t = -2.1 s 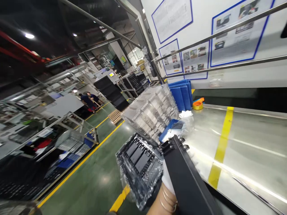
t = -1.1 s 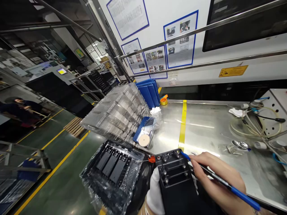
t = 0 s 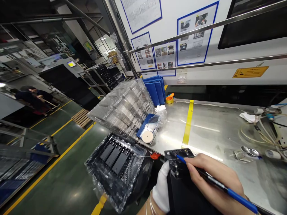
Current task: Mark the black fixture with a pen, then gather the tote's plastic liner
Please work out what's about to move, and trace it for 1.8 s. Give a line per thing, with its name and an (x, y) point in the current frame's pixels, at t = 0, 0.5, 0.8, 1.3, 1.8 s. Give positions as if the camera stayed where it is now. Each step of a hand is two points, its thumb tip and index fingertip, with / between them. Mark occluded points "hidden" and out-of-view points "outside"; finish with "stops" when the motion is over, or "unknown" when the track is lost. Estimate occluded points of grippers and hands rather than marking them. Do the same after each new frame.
black rectangular fixture: (186, 190) (185, 192) (183, 194) (180, 196) (178, 195)
blue and black pen: (217, 183) (198, 174) (200, 178) (204, 197) (211, 203)
left hand: (172, 160)/(185, 160) (173, 157)/(181, 162) (172, 158)/(180, 163) (170, 160)/(183, 164) (165, 159)/(183, 162)
right hand: (191, 165)/(184, 163) (179, 161)/(175, 160) (180, 164)/(176, 164) (186, 182)/(180, 180) (192, 188)/(186, 181)

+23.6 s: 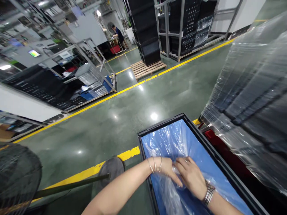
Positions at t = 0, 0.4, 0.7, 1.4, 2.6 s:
left hand: (182, 189)/(173, 177) (174, 172)/(174, 179) (173, 162)/(174, 173) (167, 165)/(168, 163) (172, 172)/(175, 172)
right hand: (181, 169)/(173, 167) (188, 167)/(185, 172) (174, 174)/(176, 185) (180, 180)/(175, 171) (183, 176)/(175, 170)

